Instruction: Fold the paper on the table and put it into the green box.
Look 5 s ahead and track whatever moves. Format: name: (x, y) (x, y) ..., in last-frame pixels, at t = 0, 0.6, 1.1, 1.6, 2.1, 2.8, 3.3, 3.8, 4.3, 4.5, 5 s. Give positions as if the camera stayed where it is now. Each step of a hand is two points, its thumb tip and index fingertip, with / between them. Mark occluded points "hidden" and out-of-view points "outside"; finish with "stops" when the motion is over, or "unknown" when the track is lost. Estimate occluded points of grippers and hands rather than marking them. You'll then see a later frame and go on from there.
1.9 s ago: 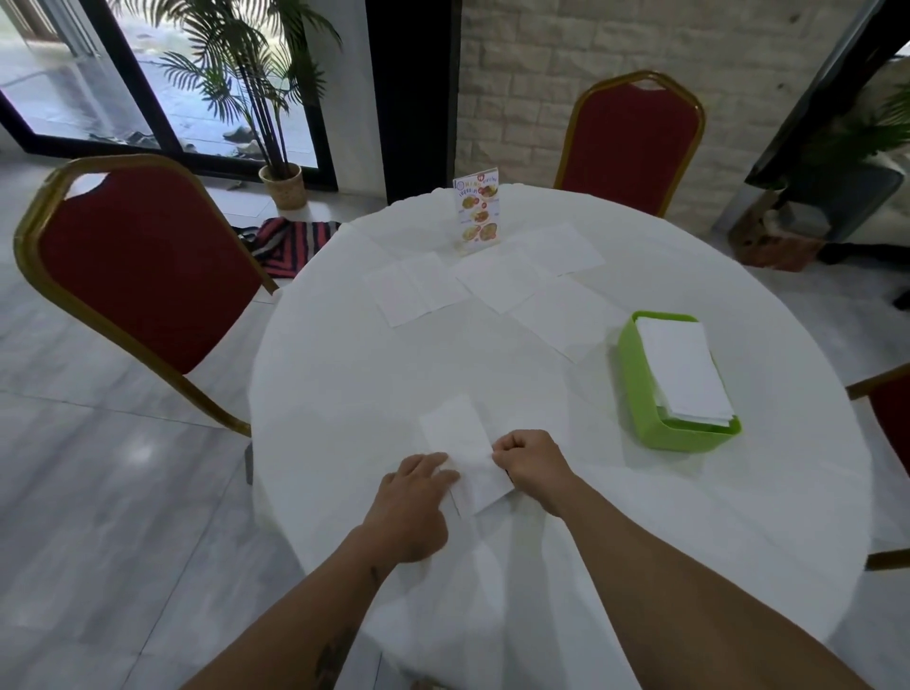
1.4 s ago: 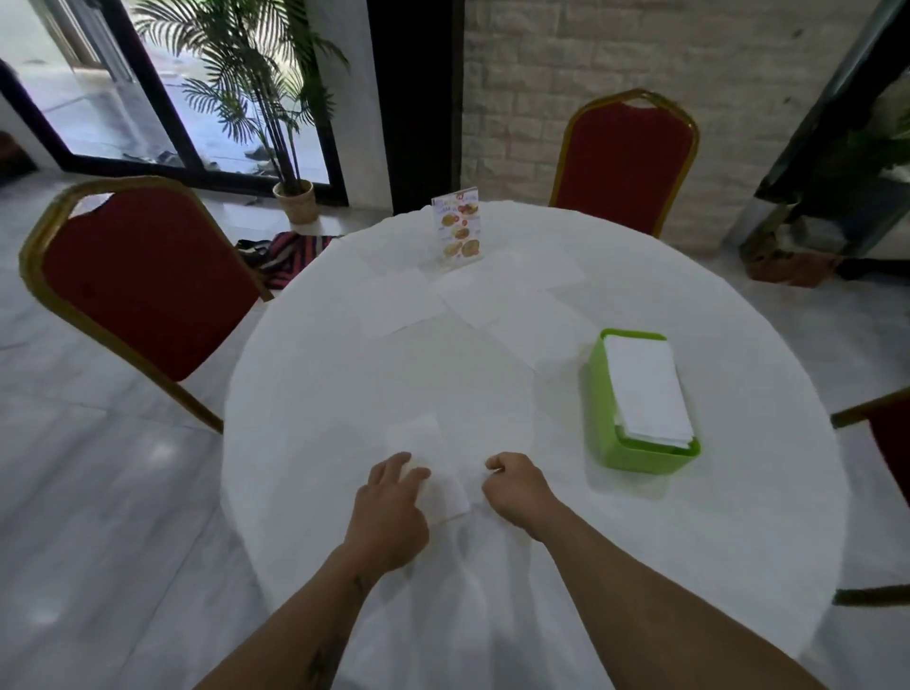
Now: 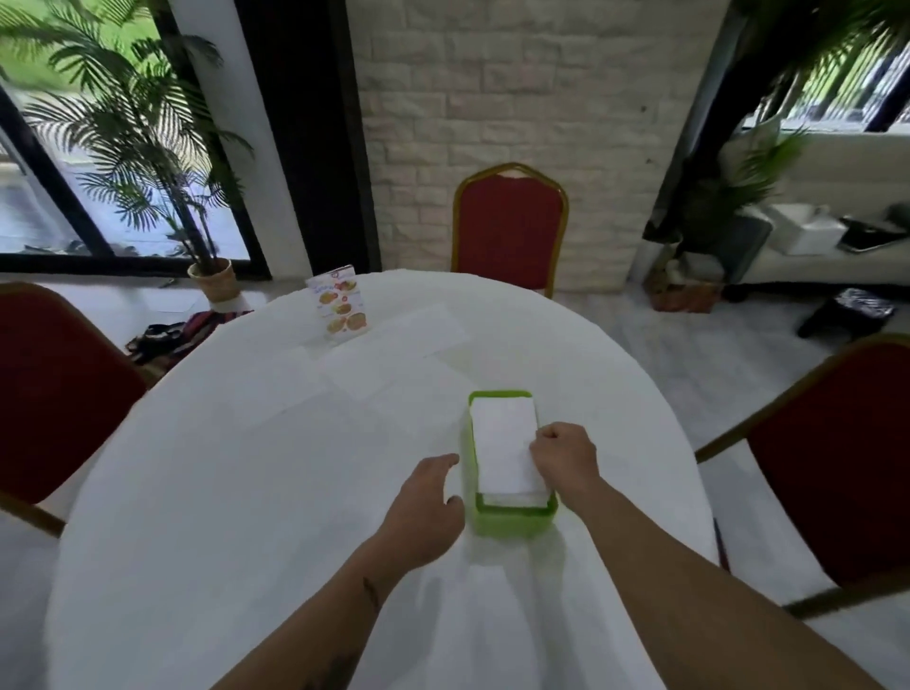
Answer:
white paper napkin: (421, 394) (421, 394) (421, 394) (424, 397) (406, 409) (344, 519) (310, 536) (310, 530) (304, 541) (308, 539) (421, 443)
left hand: (456, 496)/(456, 453) (491, 499)/(500, 467) (395, 451)/(410, 431) (347, 470)/(360, 441) (326, 473)/(344, 439) (289, 551)/(313, 518) (256, 579)/(280, 542) (271, 608)/(303, 542) (260, 607)/(295, 547) (265, 596)/(293, 541) (371, 492)/(383, 446)
right hand: (541, 447)/(537, 450) (531, 457)/(529, 430) (449, 438)/(438, 414) (415, 466)/(419, 436) (404, 451)/(405, 445) (375, 517)/(394, 493) (312, 549)/(311, 531) (317, 542)/(337, 527) (314, 545)/(321, 532) (322, 544)/(332, 515) (451, 442)/(424, 412)

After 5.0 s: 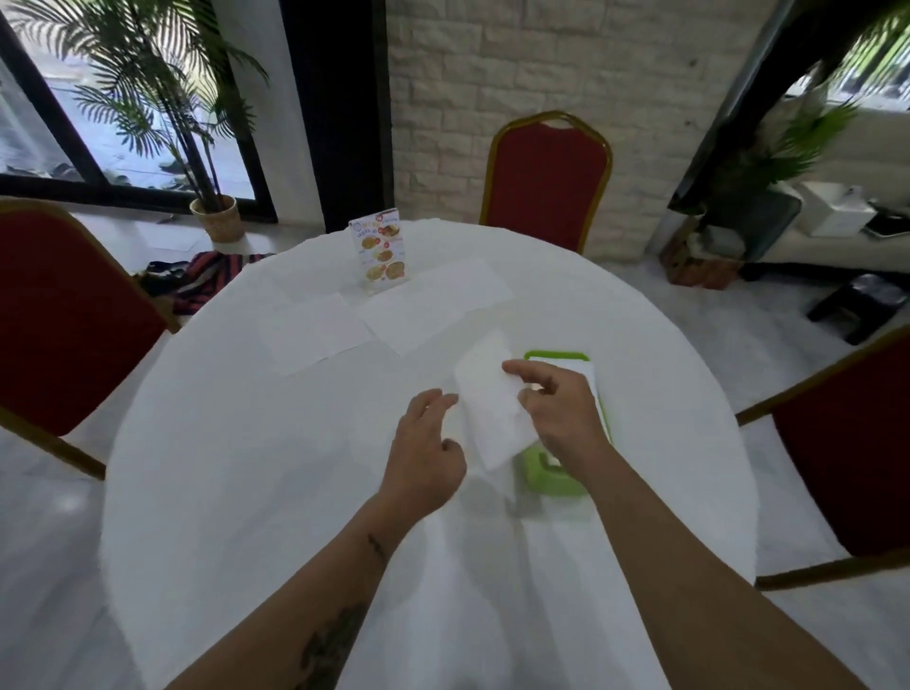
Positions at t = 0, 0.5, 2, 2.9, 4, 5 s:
white paper napkin: (493, 400) (576, 407) stops
white paper napkin: (316, 333) (316, 333) (316, 333) (318, 371) (347, 447) (435, 380)
left hand: (444, 446)/(454, 400) (530, 457)/(534, 413) (305, 393)/(315, 373) (315, 425)/(328, 387) (304, 492)/(331, 447) (391, 410)/(404, 373)
right hand: (531, 401)/(504, 368) (614, 422)/(599, 390) (369, 408)/(373, 381) (372, 402)/(368, 408) (358, 441)/(377, 431) (454, 374)/(444, 371)

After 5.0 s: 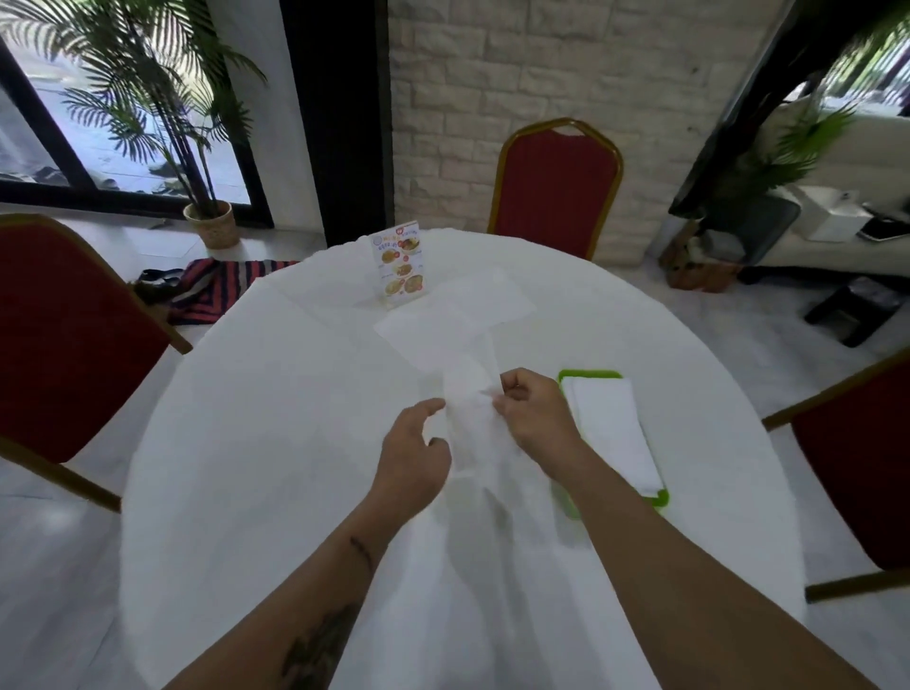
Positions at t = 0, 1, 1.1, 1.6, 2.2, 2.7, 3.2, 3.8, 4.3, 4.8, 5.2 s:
white paper napkin: (473, 405) (619, 429) (618, 428) (616, 436) stops
white paper napkin: (427, 331) (427, 331) (427, 331) (427, 331) (427, 332) (426, 342) (440, 429) (427, 469) (428, 472) (453, 450) (553, 396)
left hand: (433, 441)/(443, 400) (600, 481)/(602, 439) (597, 486)/(600, 447) (480, 428)/(493, 394) (420, 403)/(431, 373) (423, 408)/(427, 384) (396, 501)/(434, 479) (357, 504)/(388, 490) (378, 531)/(409, 483) (404, 477)/(417, 440) (506, 443)/(522, 403)
right hand: (498, 401)/(488, 398) (637, 455)/(628, 433) (635, 462)/(628, 449) (539, 407)/(529, 380) (461, 416)/(460, 397) (478, 417)/(480, 401) (469, 440)/(464, 444) (446, 512)/(441, 481) (435, 480)/(441, 481) (463, 454)/(451, 455) (595, 405)/(582, 380)

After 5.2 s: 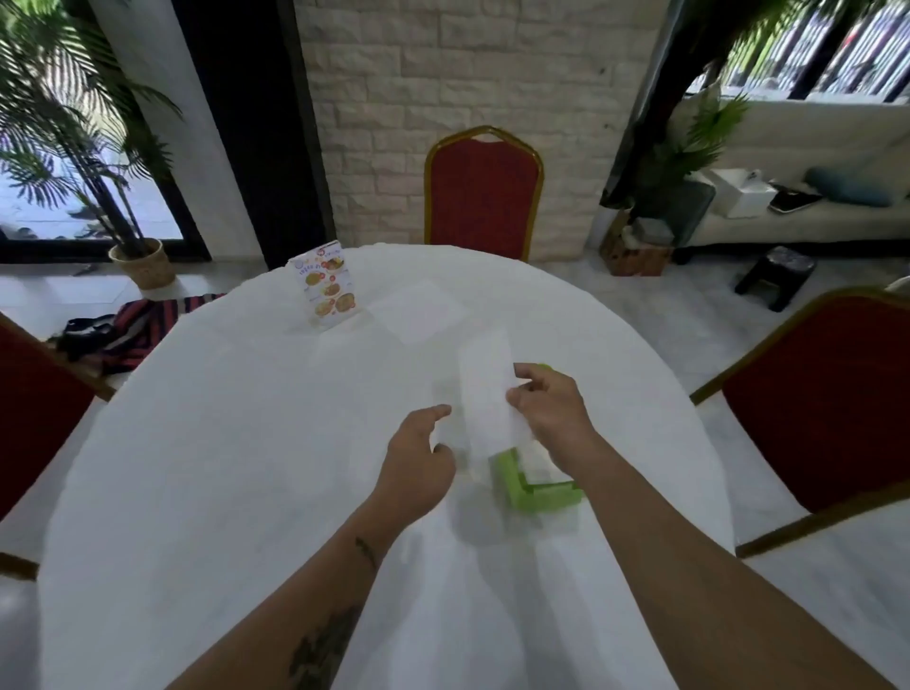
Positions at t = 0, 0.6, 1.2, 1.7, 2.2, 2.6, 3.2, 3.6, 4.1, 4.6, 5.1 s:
white paper napkin: (491, 394) (518, 425) (513, 420) (511, 448) stops
white paper napkin: (417, 312) (417, 312) (417, 312) (417, 312) (417, 312) (420, 311) (407, 317) (400, 316) (399, 317) (390, 314) (403, 334)
left hand: (435, 448)/(448, 406) (527, 462)/(527, 418) (511, 455)/(524, 432) (429, 372)/(448, 357) (418, 350)/(411, 327) (418, 361)/(413, 331) (408, 360)/(391, 326) (411, 361)/(403, 333) (402, 360)/(387, 326) (403, 365)/(397, 334) (402, 365)/(394, 340)
right hand: (516, 398)/(499, 377) (582, 422)/(580, 395) (561, 439)/(543, 417) (505, 346)/(497, 318) (478, 310)/(478, 299) (463, 308)/(468, 292) (441, 321)/(444, 308) (421, 319)/(422, 321) (424, 322)/(433, 311) (410, 316)/(411, 319) (422, 329)/(417, 325)

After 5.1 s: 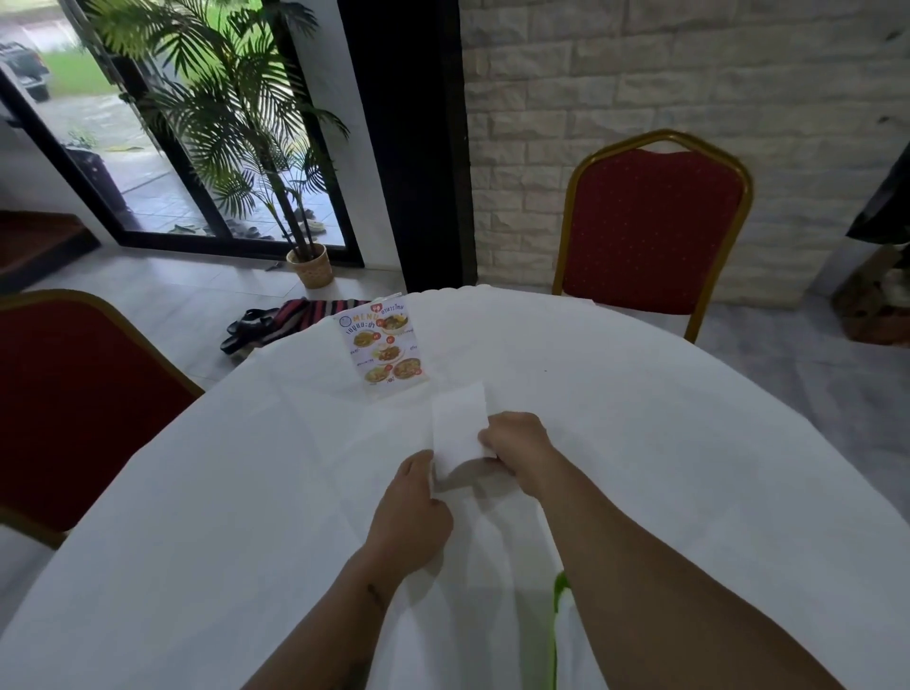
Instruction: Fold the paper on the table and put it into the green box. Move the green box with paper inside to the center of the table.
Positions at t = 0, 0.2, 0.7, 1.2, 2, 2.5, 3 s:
white paper napkin: (462, 431) (477, 460) (587, 632) outside outside outside outside
green plastic box with paper: (572, 637) (572, 637) (572, 637) (572, 637) (572, 637) (610, 667) outside
left hand: (431, 498)/(436, 450) (439, 527)/(431, 463) outside/(486, 590) outside outside outside/(576, 686) outside
right hand: (483, 437)/(479, 427) (512, 468)/(482, 452) outside/(614, 665) outside outside outside outside

